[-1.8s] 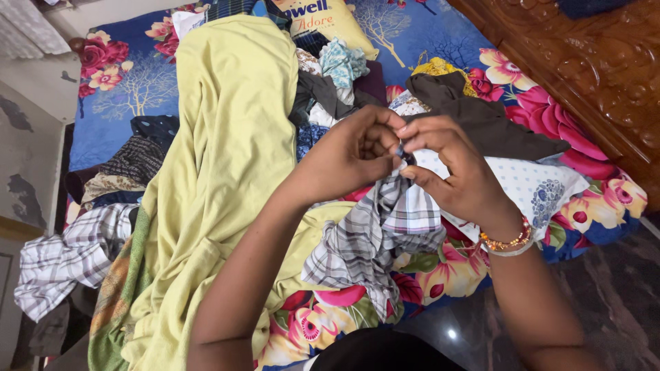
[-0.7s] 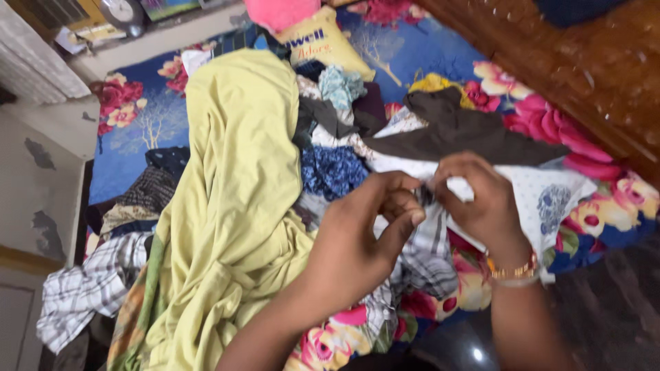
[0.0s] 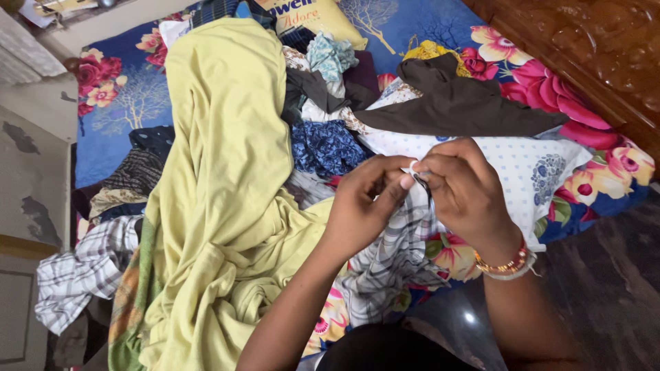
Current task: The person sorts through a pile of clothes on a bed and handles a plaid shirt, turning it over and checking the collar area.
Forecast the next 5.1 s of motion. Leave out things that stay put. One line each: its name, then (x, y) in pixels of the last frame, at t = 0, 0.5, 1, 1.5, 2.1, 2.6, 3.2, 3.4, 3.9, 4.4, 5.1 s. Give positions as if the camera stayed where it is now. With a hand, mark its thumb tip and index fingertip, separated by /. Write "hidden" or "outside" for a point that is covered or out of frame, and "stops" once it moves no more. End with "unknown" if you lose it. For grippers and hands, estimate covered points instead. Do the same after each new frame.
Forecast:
white and grey plaid short-sleeved shirt: (392, 247) (379, 242) (354, 258) (294, 180) (298, 174) (356, 199) (336, 171) (307, 186) (327, 224) (337, 253) (336, 253)
left hand: (411, 182)/(415, 166) (400, 164)/(407, 154) (372, 211)/(385, 177) (289, 129)/(296, 122) (272, 71)/(237, 48) (358, 182)/(345, 146) (294, 119)/(295, 98) (246, 139)/(231, 128) (252, 146)/(240, 143) (252, 230)/(228, 230) (252, 195)/(251, 200)
right hand: (426, 172)/(426, 163) (407, 156)/(415, 155) (389, 161)/(394, 164) (350, 210)/(362, 172) (345, 191)/(359, 166) (376, 155)/(388, 123) (364, 163)/(361, 133) (386, 159)/(382, 154) (389, 143)/(398, 133) (369, 216)/(385, 190) (395, 188)/(390, 187)

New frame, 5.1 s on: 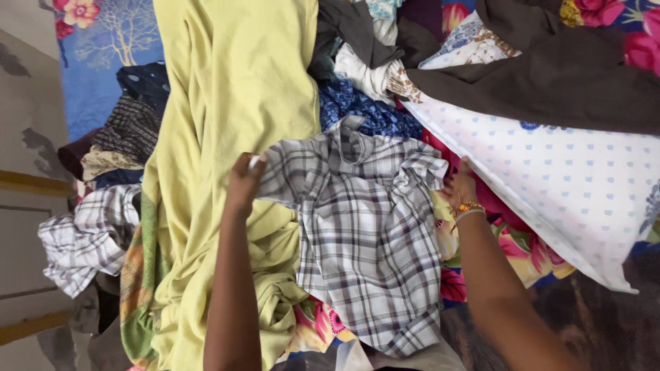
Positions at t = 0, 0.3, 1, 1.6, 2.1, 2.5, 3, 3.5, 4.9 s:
white and grey plaid short-sleeved shirt: (364, 232) (365, 230) (355, 215) (364, 279) (344, 298) (338, 292) (336, 296) (358, 271) (431, 195)
left hand: (263, 158)/(262, 163) (265, 151)/(265, 149) (157, 177)/(154, 174) (341, 169)/(341, 151) (318, 184)/(331, 181) (320, 224)/(332, 204) (324, 231)/(324, 196) (301, 182)/(283, 161) (253, 151)/(297, 139)
right hand: (443, 152)/(436, 148) (455, 152)/(465, 139) (537, 114)/(534, 97) (361, 182)/(360, 162) (341, 210)/(342, 176) (350, 211)/(352, 175) (354, 222)/(351, 205) (378, 257)/(365, 242) outside

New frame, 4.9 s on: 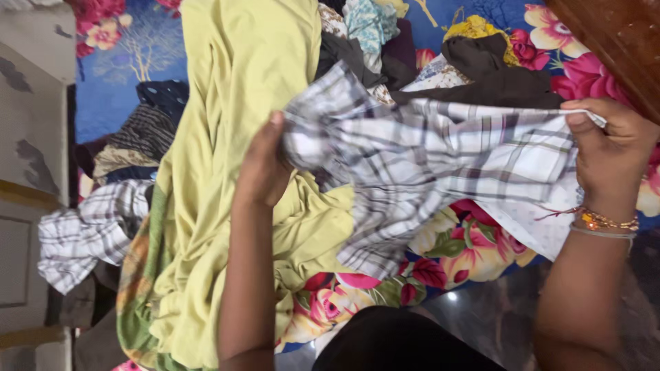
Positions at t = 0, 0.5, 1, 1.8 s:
white and grey plaid short-sleeved shirt: (407, 160) (394, 163) (378, 76) (342, 190)
left hand: (275, 111)/(306, 113) (257, 141)/(283, 135) (230, 0)/(243, 8) (276, 277)/(276, 283)
right hand: (570, 115)/(569, 114) (541, 130)/(542, 128) (520, 41)/(519, 32) (429, 227)/(425, 217)

